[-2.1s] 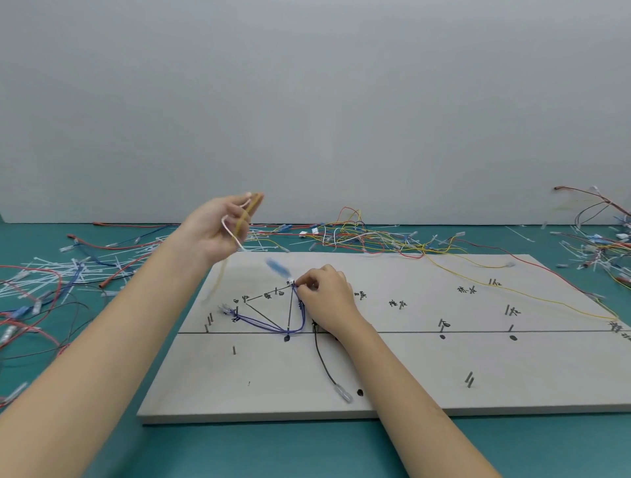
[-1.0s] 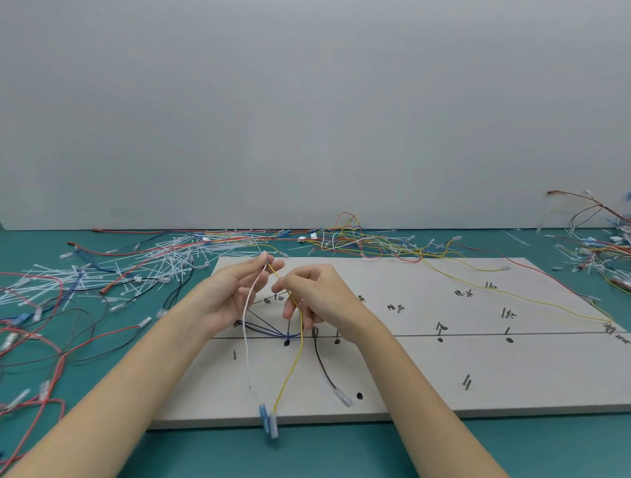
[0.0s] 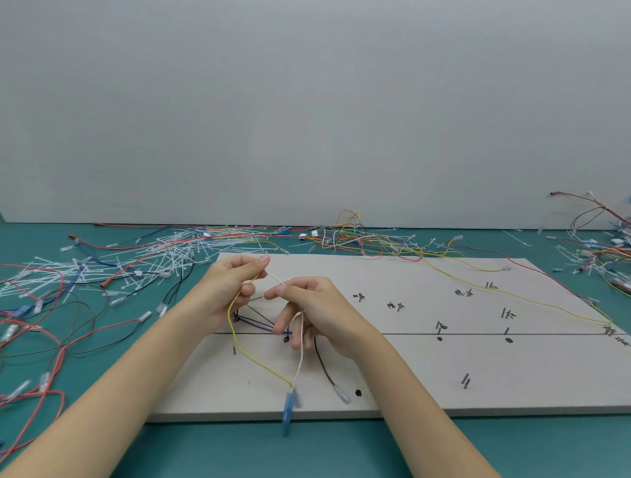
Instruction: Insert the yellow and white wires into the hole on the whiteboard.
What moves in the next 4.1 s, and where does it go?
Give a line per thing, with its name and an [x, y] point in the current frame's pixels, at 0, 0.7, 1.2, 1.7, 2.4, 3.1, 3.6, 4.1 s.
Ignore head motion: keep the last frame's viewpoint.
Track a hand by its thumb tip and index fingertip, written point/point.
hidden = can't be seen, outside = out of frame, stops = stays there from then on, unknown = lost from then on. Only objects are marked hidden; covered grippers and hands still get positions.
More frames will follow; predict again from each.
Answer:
yellow and white wire pair with blue connectors: [266, 274] [277, 282] [275, 284] [277, 291] [278, 295] [275, 306] [274, 310] [279, 305]
left hand: [269, 255]/[264, 266] [271, 289]/[272, 282] [266, 280]/[272, 282] [269, 289]/[275, 292] [274, 300]/[277, 298] [265, 313]/[280, 313] [281, 321]/[282, 310] [275, 283]/[274, 303]
right hand: [278, 289]/[264, 298] [305, 278]/[296, 283] [306, 289]/[301, 291] [306, 296]/[295, 297] [305, 307]/[296, 311] [297, 324]/[291, 339] [298, 326]/[289, 337] [295, 329]/[285, 332]

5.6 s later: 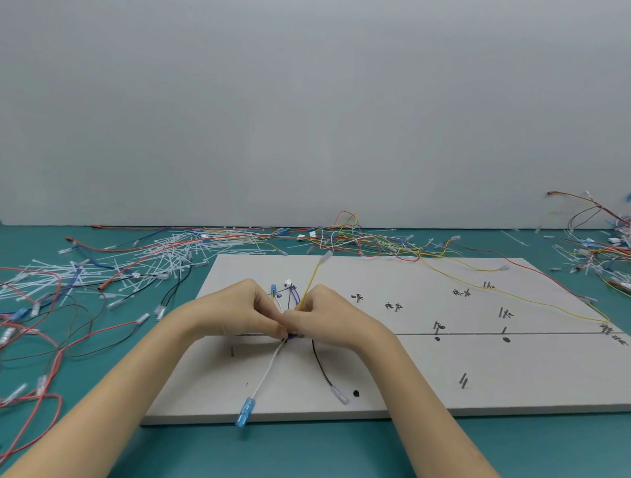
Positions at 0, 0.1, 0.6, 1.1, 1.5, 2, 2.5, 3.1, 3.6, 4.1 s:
yellow and white wire pair with blue connectors: [287, 333] [287, 333] [287, 332] [287, 333] [289, 333] [287, 335] [283, 332] [282, 327] [280, 326] [273, 323]
left hand: [285, 333]/[293, 331] [284, 329]/[291, 332] [285, 328]/[290, 329] [285, 330]/[290, 330] [284, 332]/[287, 332] [279, 347]/[283, 339] [293, 350]/[284, 332] [284, 329]/[287, 333] [279, 326]/[284, 332] [263, 313]/[260, 315]
right hand: [284, 317]/[306, 334] [286, 314]/[307, 330] [286, 323]/[292, 336] [289, 326]/[291, 337] [293, 333]/[290, 336] [291, 330]/[290, 332] [293, 331]/[287, 326] [292, 329]/[280, 333] stops

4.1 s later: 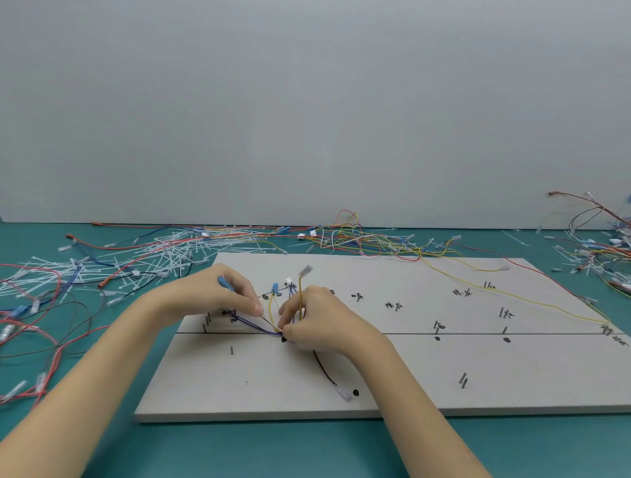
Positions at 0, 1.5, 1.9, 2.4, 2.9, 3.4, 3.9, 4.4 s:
yellow and white wire pair with blue connectors: [273, 321] [273, 322] [272, 322] [272, 321] [281, 327] [289, 327] [301, 325] [310, 320]
left hand: [263, 312]/[260, 313] [231, 304]/[233, 298] [231, 308]/[232, 303] [228, 313]/[234, 308] [277, 325]/[284, 321] [283, 335]/[289, 331] [294, 336]/[291, 332] [302, 334]/[305, 329]
right hand: [291, 326]/[279, 334] [292, 326]/[281, 336] [291, 327]/[281, 336] [292, 327]/[280, 335] [288, 327]/[281, 334] [290, 332]/[299, 320] [310, 311]/[312, 315] [315, 289]/[314, 281]

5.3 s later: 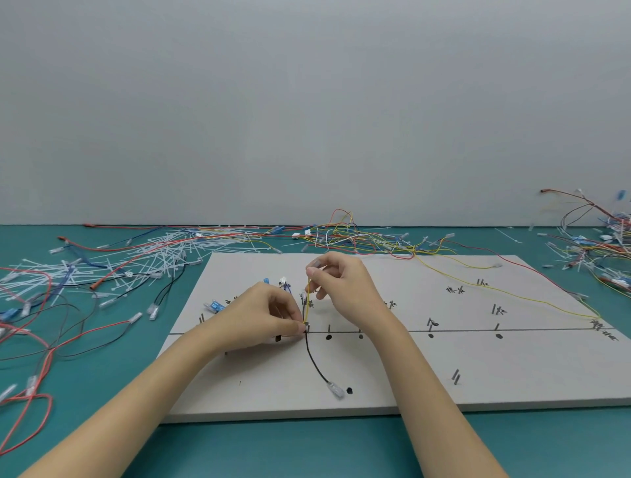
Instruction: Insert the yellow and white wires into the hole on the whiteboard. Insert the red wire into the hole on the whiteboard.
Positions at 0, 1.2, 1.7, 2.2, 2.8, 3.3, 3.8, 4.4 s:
yellow and white wire pair with blue connectors: [306, 315] [306, 308] [305, 308] [304, 307] [275, 326] stops
long red wire with brown branch: [51, 349] [51, 349] [51, 349] [51, 349] [51, 349] [51, 349] [53, 354] [72, 342]
left hand: [307, 326]/[300, 328] [311, 330]/[307, 326] [311, 328]/[307, 330] [309, 323]/[305, 327] [250, 288]/[255, 291] [160, 301]/[151, 283] [150, 307]/[146, 276] [168, 299]/[170, 283]
right hand: [311, 269]/[309, 273] [302, 288]/[300, 285] [308, 284]/[303, 281] [314, 285]/[305, 290] [320, 285]/[309, 276] [320, 285]/[307, 282] [317, 286]/[306, 287] [323, 283]/[320, 266]

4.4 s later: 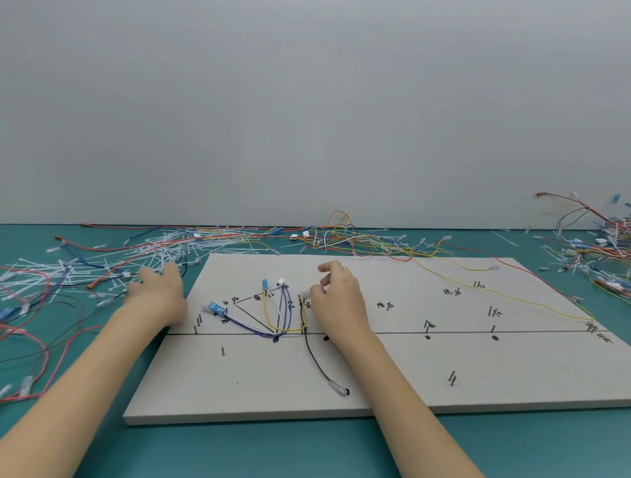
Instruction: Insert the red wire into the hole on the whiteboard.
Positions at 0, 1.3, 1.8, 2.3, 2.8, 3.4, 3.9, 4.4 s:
long red wire with brown branch: [69, 342] [271, 253] [293, 284] [281, 271] [296, 256] [294, 286] [275, 320] [288, 263]
left hand: [165, 299]/[167, 283] [253, 267]/[251, 274] [237, 252]/[219, 279] [266, 263]/[259, 286] [254, 273]/[229, 295] [236, 289]/[249, 273] [253, 270]/[254, 277] [227, 256]/[218, 277]
right hand: [321, 284]/[318, 267] [346, 236]/[332, 237] [326, 244]/[315, 255] [266, 256]/[276, 292] [354, 232]/[342, 237] [326, 254]/[319, 250] [277, 270]/[270, 281] [312, 248]/[306, 255]

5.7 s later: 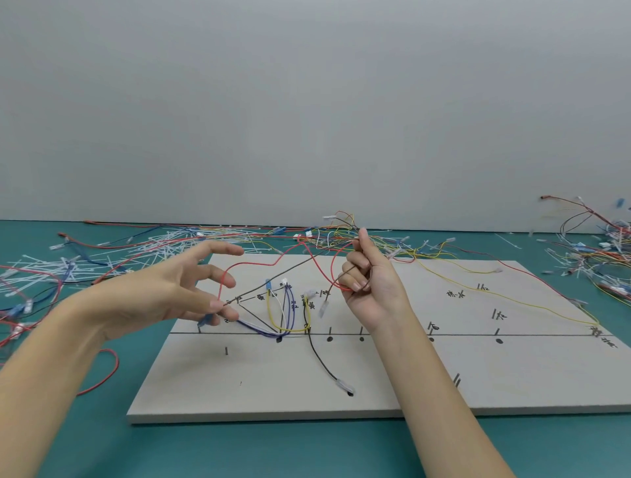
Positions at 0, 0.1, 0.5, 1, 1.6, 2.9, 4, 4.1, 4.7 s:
long red wire with brown branch: [311, 254] [311, 252] [311, 249] [330, 232] [285, 393] [205, 426] [280, 459] [281, 460] [227, 379]
left hand: [224, 311]/[247, 256] [226, 297]/[240, 250] [226, 270]/[231, 272] [208, 244]/[222, 239] [206, 253]/[210, 242] [225, 261]/[222, 242] [221, 350]/[223, 344] [222, 348]/[225, 342] [213, 277]/[220, 273]
right hand: [359, 229]/[356, 244] [361, 229]/[359, 245] [361, 227]/[360, 247] [336, 243]/[334, 253] [382, 221]/[323, 236] [243, 299]/[234, 314] [286, 327]/[288, 332] [286, 323]/[288, 329] [246, 313]/[227, 325]

